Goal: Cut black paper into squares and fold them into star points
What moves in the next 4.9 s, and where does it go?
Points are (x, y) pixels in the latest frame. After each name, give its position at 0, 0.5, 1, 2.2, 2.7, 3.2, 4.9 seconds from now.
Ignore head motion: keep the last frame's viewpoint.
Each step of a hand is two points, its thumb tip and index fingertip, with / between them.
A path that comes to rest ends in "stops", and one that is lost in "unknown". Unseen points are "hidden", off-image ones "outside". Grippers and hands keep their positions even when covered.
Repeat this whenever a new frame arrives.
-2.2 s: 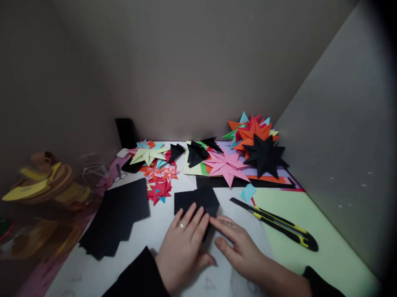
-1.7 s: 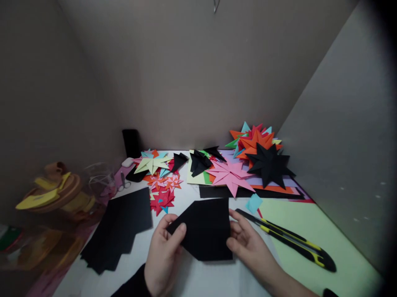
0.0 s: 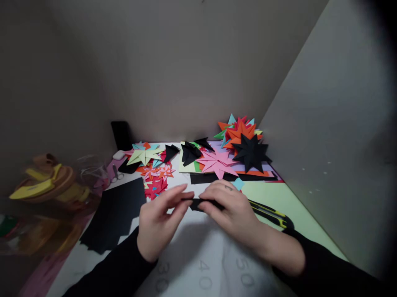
black paper square being folded: (200, 204) (191, 194) (198, 185) (190, 169) (193, 173) (192, 164) (175, 219)
left hand: (188, 204)/(187, 186) (175, 161)/(176, 164) (193, 177)/(186, 187) unknown
right hand: (202, 202)/(200, 202) (193, 177)/(195, 185) (199, 169)/(207, 180) (201, 167)/(205, 163) (204, 164)/(205, 159) (206, 163)/(212, 149) (191, 235)/(175, 230)

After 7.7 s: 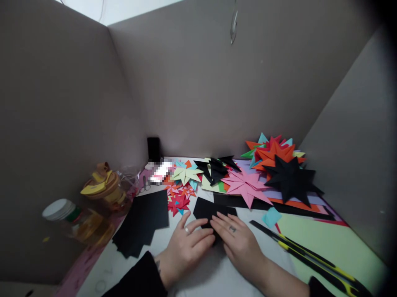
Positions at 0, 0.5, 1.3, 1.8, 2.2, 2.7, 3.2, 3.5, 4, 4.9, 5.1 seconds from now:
black paper square being folded: (211, 217) (210, 235) (212, 237) (216, 223) (212, 230) (203, 241) (205, 242) (206, 240) (209, 233) stops
left hand: (212, 247)/(217, 238) (196, 229)/(203, 228) (196, 240)/(204, 239) (185, 224)/(191, 221) (191, 230)/(197, 228) (161, 182)/(154, 167) (169, 173)/(154, 160) (170, 170)/(157, 161) (165, 165)/(159, 160) (196, 238)/(199, 217) (198, 261)/(208, 251)
right hand: (227, 234)/(209, 224) (230, 248)/(214, 238) (231, 249)/(217, 242) (231, 232)/(225, 228) (231, 237)/(224, 235) (227, 259)/(212, 251) (225, 269)/(213, 253) (227, 268)/(213, 251) (233, 249)/(216, 241) (231, 255)/(216, 252) (229, 265)/(214, 250)

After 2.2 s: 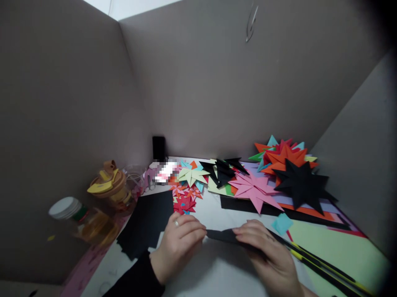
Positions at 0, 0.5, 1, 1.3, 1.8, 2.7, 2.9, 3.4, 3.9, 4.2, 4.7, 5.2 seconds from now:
black paper square being folded: (225, 236) (214, 247) (217, 249) (218, 246) (221, 239) (219, 241) (218, 240) (221, 244) (216, 240) (214, 236) stops
left hand: (202, 235)/(208, 234) (167, 182)/(160, 166) (174, 173)/(159, 159) (175, 170)/(162, 161) (171, 165)/(164, 159) (204, 242)/(208, 220) (206, 267)/(217, 257) (209, 291)/(222, 284) (216, 280)/(222, 288) (219, 272)/(229, 277) (223, 273)/(231, 270) (223, 274)/(231, 273)
right hand: (245, 244)/(238, 242) (241, 268)/(225, 259) (239, 279)/(225, 260) (243, 279)/(225, 258) (246, 257)/(229, 248) (242, 263)/(227, 259) (240, 272)/(224, 256) (241, 264)/(235, 264) (228, 241)/(232, 248) (226, 234)/(230, 240) (222, 230)/(227, 235) (223, 231)/(222, 231)

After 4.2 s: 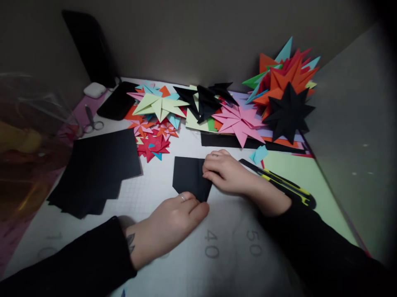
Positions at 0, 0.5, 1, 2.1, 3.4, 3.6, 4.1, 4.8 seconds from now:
left hand: (195, 210)/(205, 211) (199, 210)/(206, 204) (199, 210)/(206, 206) (204, 217)/(202, 217) (195, 221)/(205, 213) (193, 224)/(207, 209) (194, 226)/(207, 207) (191, 225)/(207, 208)
right hand: (204, 174)/(207, 178) (199, 170)/(203, 174) (200, 170)/(198, 171) (200, 169)/(196, 170) (199, 168)/(197, 167) (198, 168)/(197, 166) (221, 169)/(208, 171) (225, 175)/(204, 163)

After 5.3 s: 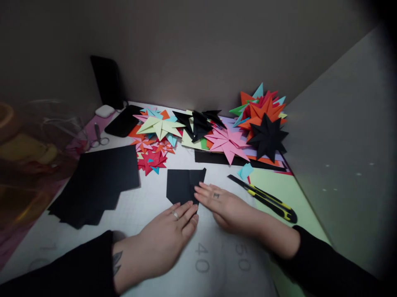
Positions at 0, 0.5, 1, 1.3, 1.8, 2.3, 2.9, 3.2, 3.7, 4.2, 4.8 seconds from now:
black paper square being folded: (184, 186) (185, 191) (188, 190) (186, 192) (186, 192) (191, 190) (186, 188) (186, 189) (180, 194) stops
left hand: (184, 237)/(199, 219) (187, 264)/(204, 254) (166, 208)/(175, 206) (170, 201)/(176, 203) (164, 205)/(178, 202) (185, 197)/(186, 201) (184, 219)/(191, 215) (185, 220)/(190, 217) (180, 231)/(191, 223) (185, 241)/(198, 224) (184, 249)/(191, 240)
right hand: (216, 207)/(194, 193) (214, 211)/(194, 198) (216, 212)/(194, 198) (217, 213)/(193, 208) (216, 212)/(193, 208) (208, 216)/(192, 209) (211, 226)/(197, 225) (213, 231)/(198, 237) (194, 194)/(185, 190) (188, 188)/(189, 190) (189, 188)/(189, 190)

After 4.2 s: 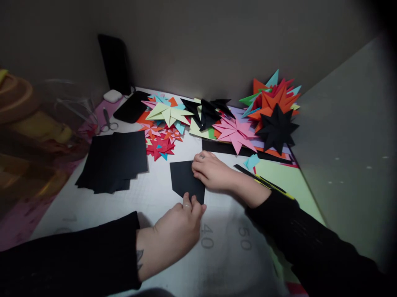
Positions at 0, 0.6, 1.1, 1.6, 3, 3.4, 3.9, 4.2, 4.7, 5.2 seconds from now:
black paper square being folded: (187, 181) (186, 180) (186, 181) (188, 178) (191, 179) (194, 177) (199, 176) stops
left hand: (191, 221)/(204, 207) (190, 228)/(197, 220) (187, 225)/(201, 217) (191, 224)/(203, 215) (173, 194)/(186, 192) (183, 192)/(194, 192) (198, 185)/(192, 185) (198, 181)/(190, 178) (197, 181)/(188, 178) (197, 177)/(189, 178)
right hand: (195, 174)/(196, 176) (196, 174)/(196, 176) (196, 173)/(194, 168) (215, 188)/(202, 179) (215, 207)/(198, 200) (214, 207)/(198, 200) (217, 208)/(201, 204) (217, 208)/(201, 205) (218, 204)/(199, 197) (213, 208)/(197, 202)

